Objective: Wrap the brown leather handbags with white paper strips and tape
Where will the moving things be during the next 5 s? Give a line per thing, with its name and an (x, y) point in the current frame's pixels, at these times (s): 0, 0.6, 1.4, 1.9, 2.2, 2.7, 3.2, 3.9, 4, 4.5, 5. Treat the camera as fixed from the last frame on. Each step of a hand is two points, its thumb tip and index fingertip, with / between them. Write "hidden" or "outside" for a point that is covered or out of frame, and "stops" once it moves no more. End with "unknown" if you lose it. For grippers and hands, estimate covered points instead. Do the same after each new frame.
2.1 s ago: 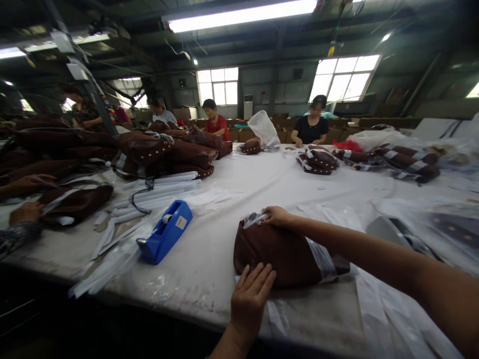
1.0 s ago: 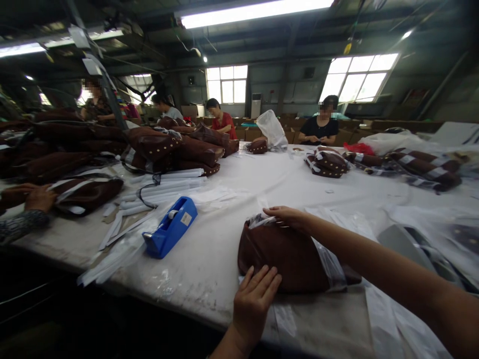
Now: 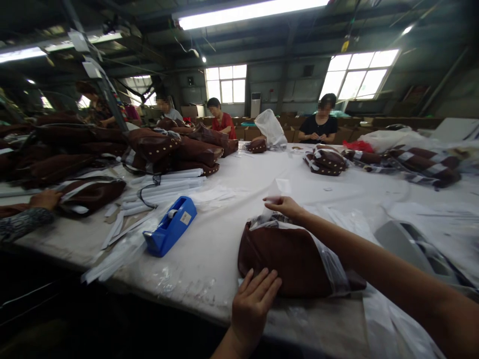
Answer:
brown leather handbag: (294, 260) (300, 253) (302, 261) (303, 264) (302, 260) (304, 260) (305, 264) (304, 258) (304, 261) (302, 265) (304, 265)
white paper strip: (278, 194) (276, 249) (278, 255) (274, 259) (276, 256) (278, 259) (279, 262) (281, 260) (281, 262) stops
left hand: (269, 288)/(283, 280) (272, 291)/(281, 281) (266, 288)/(282, 279) (265, 288)/(282, 278) (265, 288)/(282, 278) (263, 290)/(282, 277) (264, 291)/(284, 278) (269, 299)/(281, 291) (268, 298)/(280, 292) (267, 298)/(280, 293) (264, 296)/(284, 289)
right hand: (264, 203)/(265, 202) (284, 273)/(266, 259) (286, 245)/(274, 235) (278, 234)/(277, 233) (317, 356)/(302, 312) outside/(297, 350) outside (308, 300)/(288, 294) (299, 283)/(283, 277) (275, 244)/(270, 243) (270, 240)/(272, 241)

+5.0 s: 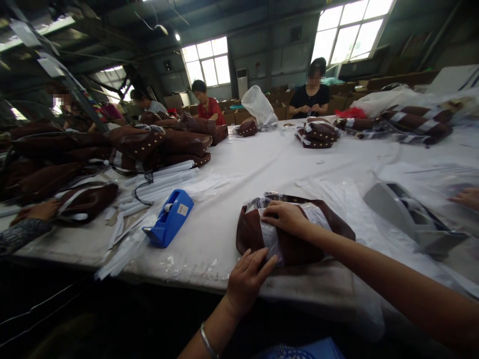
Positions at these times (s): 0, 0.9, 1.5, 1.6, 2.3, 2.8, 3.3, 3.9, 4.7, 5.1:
white paper strip: (269, 235) (271, 233) (272, 233) (272, 232) (271, 233) (269, 234) (269, 239) (268, 233) (267, 232) (260, 241)
piece of clear tape: hidden hidden (473, 244) (465, 254) outside (316, 274) (264, 223) (262, 211) hidden hidden
left hand: (259, 266)/(277, 258) (259, 263)/(277, 248) (259, 262)/(277, 249) (259, 262)/(277, 249) (260, 263)/(277, 250) (259, 263)/(273, 248) (262, 263)/(271, 249) (263, 264)/(272, 251) (245, 226)/(232, 212) (241, 235)/(219, 210)
right hand: (262, 217)/(264, 218) (429, 213)/(433, 222) outside outside outside (327, 278)/(315, 276) (264, 224)/(268, 221) (262, 212)/(255, 197) (322, 206)/(330, 192) (332, 230)/(334, 198)

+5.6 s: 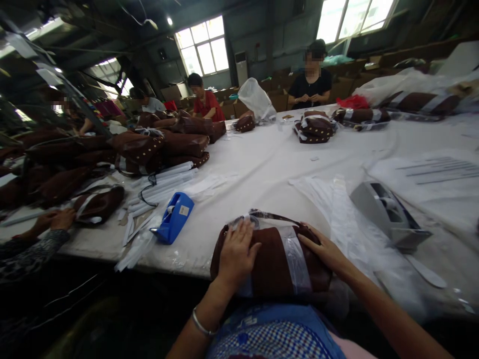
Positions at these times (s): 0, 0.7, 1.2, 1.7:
brown leather handbag: (272, 259) (266, 249) (266, 253) (265, 254)
white paper strip: (244, 264) (242, 243) (242, 243) (240, 255)
left hand: (255, 245)/(251, 225) (274, 257)/(276, 238) (259, 256)/(255, 234) (220, 249)/(209, 236)
right hand: (299, 234)/(300, 222) (273, 261)/(269, 236) (276, 258)/(276, 231) (305, 238)/(309, 221)

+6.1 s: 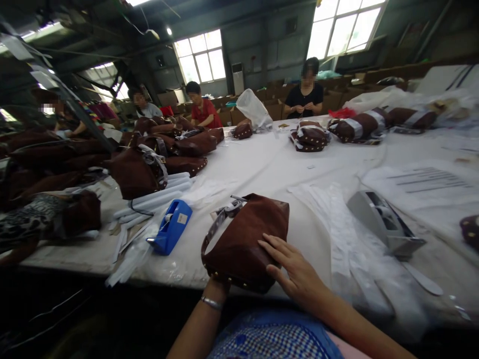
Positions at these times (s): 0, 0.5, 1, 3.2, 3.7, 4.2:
brown leather handbag: (247, 242) (231, 251) (252, 238) (250, 219) (250, 230) (250, 231)
right hand: (269, 262)/(261, 241) (270, 224)/(268, 210) (289, 262)/(280, 239) unknown

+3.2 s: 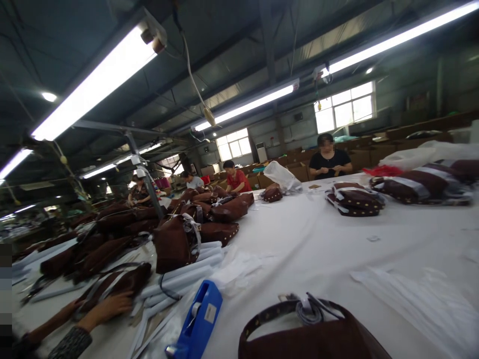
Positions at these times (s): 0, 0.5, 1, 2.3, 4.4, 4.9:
brown leather handbag: (311, 339) outside outside outside outside outside
left hand: (281, 332)/(298, 328) outside/(287, 353) outside outside outside outside

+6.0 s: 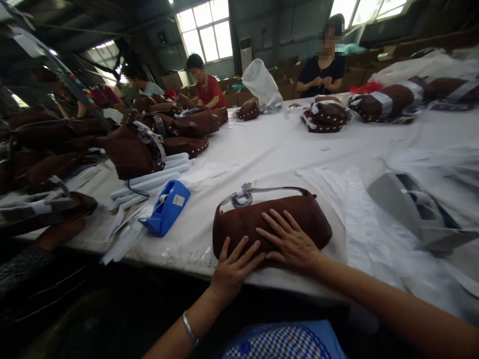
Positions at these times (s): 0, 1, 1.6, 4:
left hand: (250, 265)/(264, 257) (260, 243)/(252, 221) (250, 251)/(229, 230) (268, 267)/(260, 239)
right hand: (268, 254)/(260, 227) (282, 235)/(281, 209) (259, 241)/(248, 219) (223, 162)/(222, 156)

